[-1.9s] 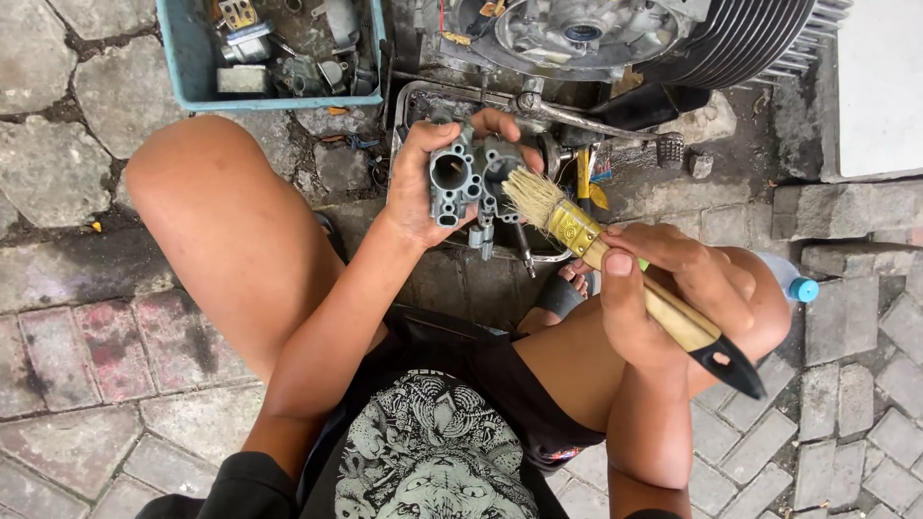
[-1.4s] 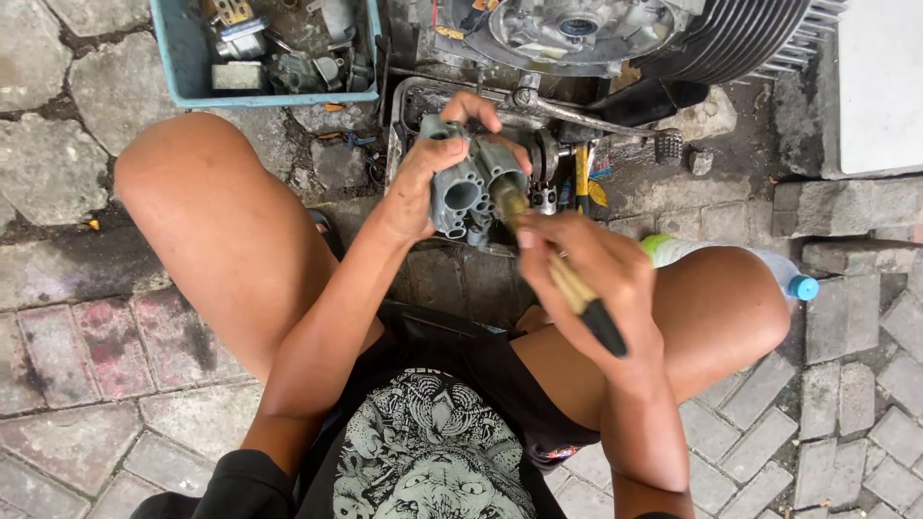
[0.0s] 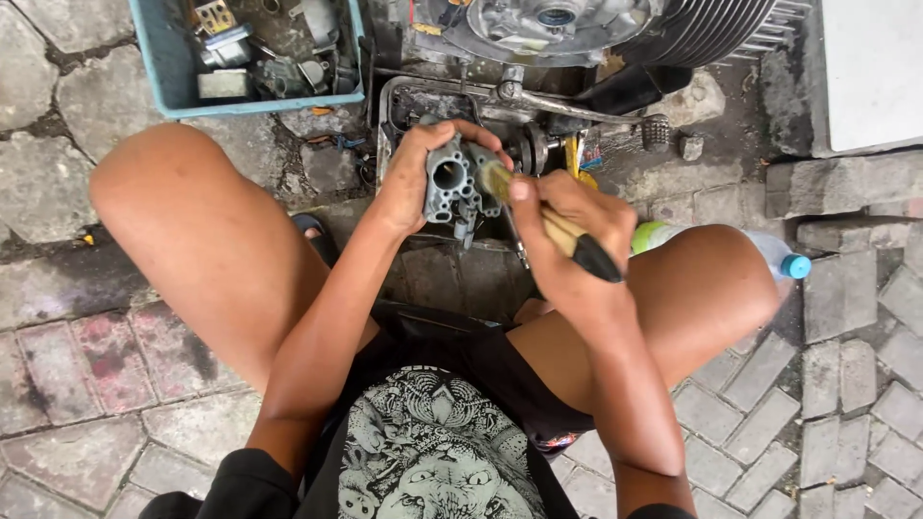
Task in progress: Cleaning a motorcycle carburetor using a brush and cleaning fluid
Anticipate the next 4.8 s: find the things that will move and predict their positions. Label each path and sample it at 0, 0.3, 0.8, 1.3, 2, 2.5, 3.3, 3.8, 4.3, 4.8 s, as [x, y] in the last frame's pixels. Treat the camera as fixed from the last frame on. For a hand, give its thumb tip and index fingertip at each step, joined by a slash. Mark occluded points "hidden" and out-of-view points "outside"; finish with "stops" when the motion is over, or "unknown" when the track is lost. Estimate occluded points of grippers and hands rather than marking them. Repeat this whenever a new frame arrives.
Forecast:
grey metal carburetor body: [461, 183] [464, 180] [456, 181] [465, 177] [456, 164] [435, 147] [455, 179] [469, 194] [464, 199] [455, 191]
wooden paintbrush with black handle tip: [555, 223] [545, 217] [544, 224] [554, 213] [534, 212] [555, 179] [524, 211] [547, 199] [565, 205] [554, 210]
left hand: [450, 124]/[499, 141] [445, 118]/[491, 131] [448, 123]/[490, 138] [453, 124]/[503, 136] [440, 106]/[486, 119] [409, 111]/[437, 123] [442, 122]/[469, 147] [459, 139]/[484, 152] [466, 148]/[495, 158] [446, 135]/[489, 151]
right hand: [527, 185]/[524, 210] [515, 177]/[510, 205] [521, 188]/[522, 219] [527, 179]/[542, 212] [511, 186]/[524, 216] [523, 167]/[529, 155] [494, 197]/[481, 194] [528, 176]/[508, 189] [547, 190]/[529, 203] [530, 199]/[510, 207]

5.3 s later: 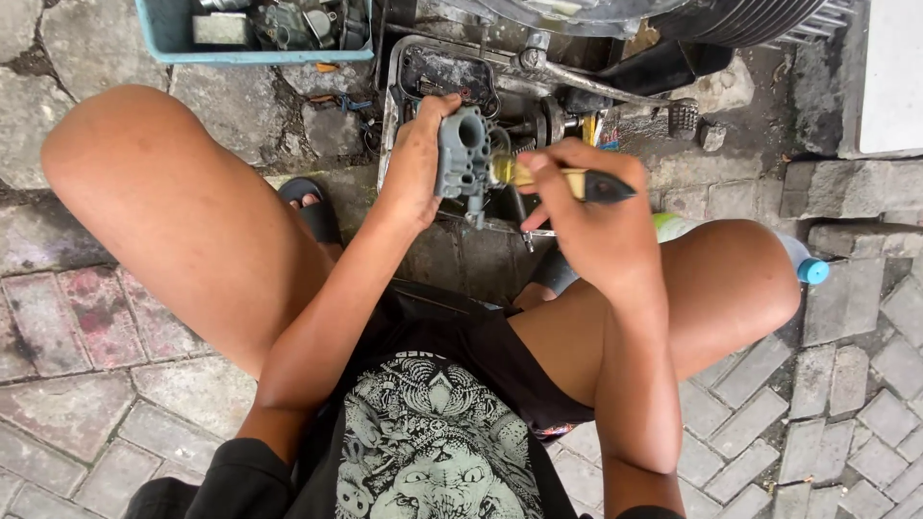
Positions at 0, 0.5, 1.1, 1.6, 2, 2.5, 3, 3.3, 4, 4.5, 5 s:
grey metal carburetor body: [467, 159] [457, 174] [475, 164] [513, 152] [554, 156] [538, 161] [518, 158] [508, 156] [508, 148] [491, 142] [488, 143]
wooden paintbrush with black handle tip: [555, 179] [565, 217] [572, 193] [571, 154] [584, 169] [568, 172] [554, 165] [551, 157] [576, 141] [580, 115] [611, 97]
plastic bottle with blue cap: [746, 244] [746, 244] [746, 244] [746, 244] [744, 227] [794, 219] [768, 216] [701, 203] [694, 222] [799, 274] [715, 259]
left hand: [450, 99]/[463, 126] [442, 118]/[477, 128] [460, 110]/[498, 132] [499, 95]/[535, 119] [548, 103]/[570, 126] [531, 109]/[548, 131] [510, 105]/[526, 126] [498, 101]/[520, 118] [476, 91]/[517, 102] [458, 105]/[469, 128] [456, 110]/[473, 123]
right hand: [533, 158]/[513, 171] [539, 203]/[523, 195] [536, 179]/[564, 145] outside [674, 214]/[743, 220] [747, 215]/[764, 213] [698, 222]/[734, 199] [639, 241]/[699, 193] [649, 263]/[697, 210] [714, 329]/[817, 217] [695, 296]/[740, 214]

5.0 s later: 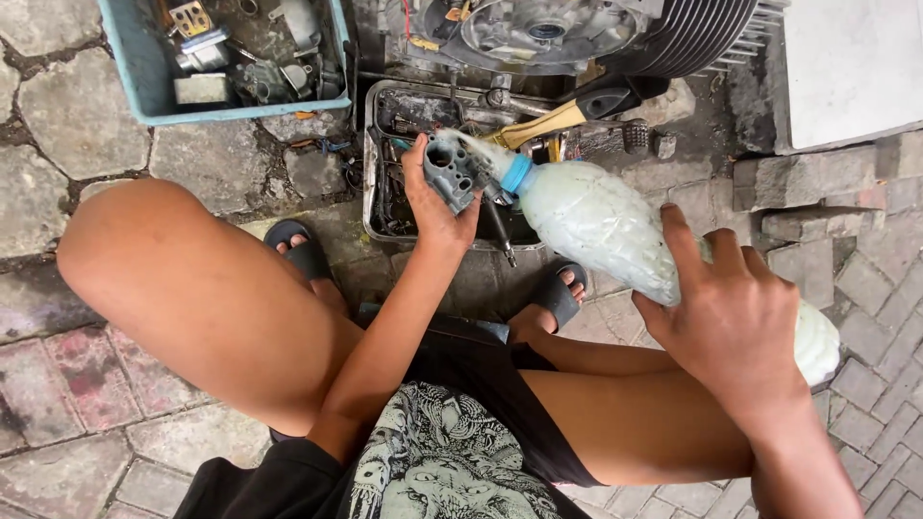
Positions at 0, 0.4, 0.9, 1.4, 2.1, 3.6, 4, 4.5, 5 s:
grey metal carburetor body: [454, 169] [452, 167] [455, 164] [466, 168] [472, 152] [499, 168] [482, 164] [466, 166] [454, 168]
wooden paintbrush with black handle tip: [558, 120] [554, 121] [551, 119] [557, 124] [561, 92] [583, 139] [577, 141] [526, 123] [485, 141]
plastic bottle with blue cap: [656, 252] [651, 253] [646, 259] [657, 267] [665, 266] [655, 236] [643, 252] [676, 228] [751, 225]
left hand: [422, 142]/[439, 152] [419, 138]/[437, 145] [418, 137]/[442, 137] [431, 143]/[457, 135] [429, 124]/[460, 126] [470, 136]/[501, 131] [448, 125]/[484, 122] [447, 124]/[494, 122] [437, 128]/[464, 131]
right hand: [650, 286]/[676, 212] [640, 282]/[667, 215] [633, 279]/[663, 222] [648, 286]/[672, 225] [645, 276]/[675, 225] [643, 262]/[665, 196] [640, 278]/[654, 214] [688, 263]/[690, 202] [707, 216]/[763, 225]

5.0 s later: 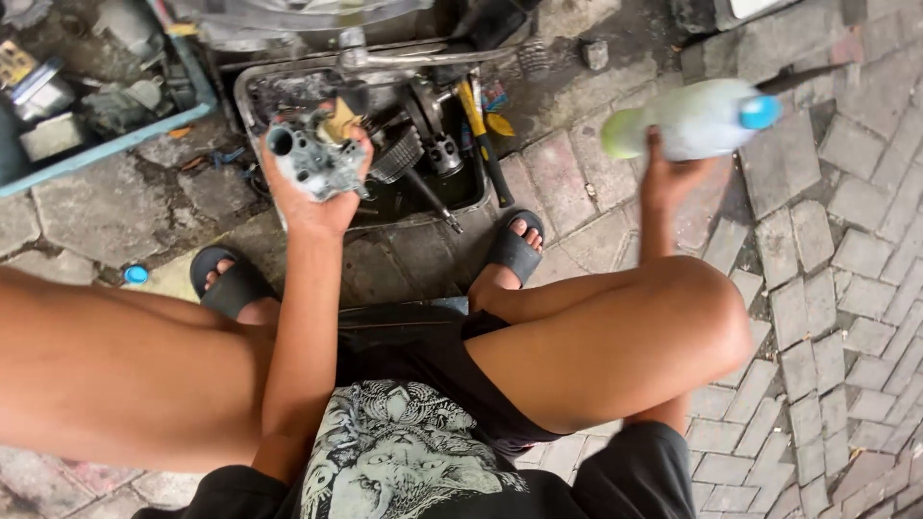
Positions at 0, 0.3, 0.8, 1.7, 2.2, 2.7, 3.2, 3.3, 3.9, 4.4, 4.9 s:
grey metal carburetor body: [317, 157] [315, 154] [268, 116] [269, 147] [272, 146] [302, 170] [298, 185] [313, 181] [270, 153] [292, 133] [274, 143]
wooden paintbrush with black handle tip: [343, 115] [341, 116] [393, 98] [350, 167] [293, 187] [332, 198] [354, 218] [357, 203] [325, 245] [291, 242] [304, 249]
plastic bottle with blue cap: [689, 123] [642, 147] [572, 167] stops
left hand: [278, 117]/[314, 111] [271, 114]/[316, 108] [181, 48]/[270, 52] [220, 82]/[279, 92] [217, 78]/[272, 87] [220, 89]/[292, 76] [221, 101]/[325, 130] [232, 106]/[304, 83] [198, 86]/[288, 115] [221, 99]/[256, 83] [196, 95]/[259, 73]
right hand: [644, 124]/[706, 118] [596, 146]/[644, 146] [451, 207]/outside [339, 150]/[349, 161] [288, 192]/[295, 190] [316, 196]/[324, 211] [335, 210]/[339, 230] [347, 191]/[358, 202] [313, 257]/[315, 258] [289, 251]/[291, 257] [299, 268]/[306, 271]

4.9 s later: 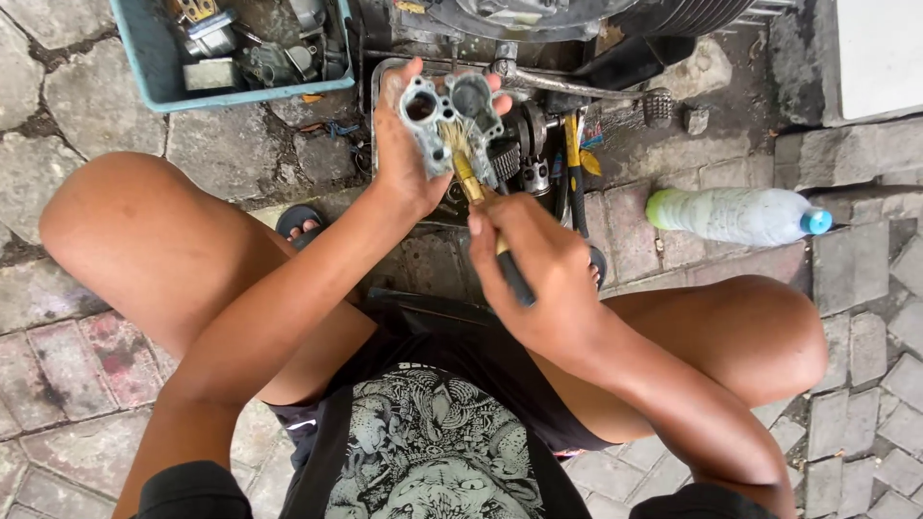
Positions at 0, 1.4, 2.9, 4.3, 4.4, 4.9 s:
grey metal carburetor body: [448, 123] [423, 96] [425, 89] [447, 69] [454, 75] [436, 139]
wooden paintbrush with black handle tip: [486, 213] [466, 214] [538, 188] [513, 205] [509, 227] [575, 221]
left hand: [407, 66]/[458, 61] [388, 55]/[460, 54] [392, 27]/[459, 39] [411, 2]/[477, 31] [423, 8]/[499, 46] [452, 62]/[536, 87]
right hand: [479, 229]/[479, 234] [459, 230]/[458, 203] [528, 200]/[522, 196] [495, 224]/[498, 208] [497, 244]/[496, 220] [565, 234]/[553, 220]

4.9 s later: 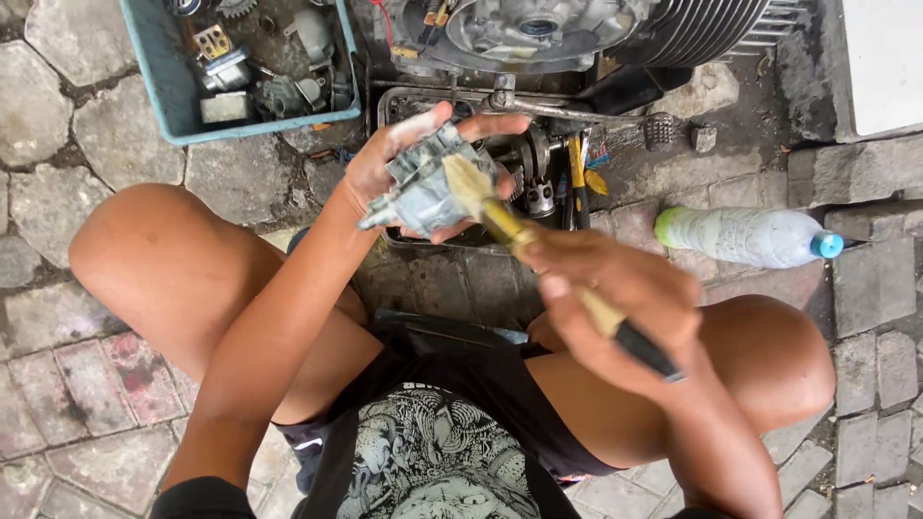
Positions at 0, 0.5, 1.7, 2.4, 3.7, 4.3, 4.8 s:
grey metal carburetor body: [430, 180] [445, 151] [438, 166] [410, 150] [434, 199] [441, 196] [427, 198]
wooden paintbrush with black handle tip: [560, 268] [570, 242] [546, 230] [503, 255] [551, 216] [554, 250] [548, 246]
left hand: [442, 109]/[527, 128] [439, 106]/[479, 130] [423, 110]/[451, 125] [400, 106]/[442, 123] [421, 157]/[458, 159] [430, 173]/[481, 175] [430, 181]/[467, 169]
right hand: [548, 282]/[539, 265] [557, 251]/[548, 228] [540, 236]/[536, 224] [483, 263]/[477, 263] [519, 222]/[510, 204] [519, 245]/[522, 259] [522, 247]/[515, 237]

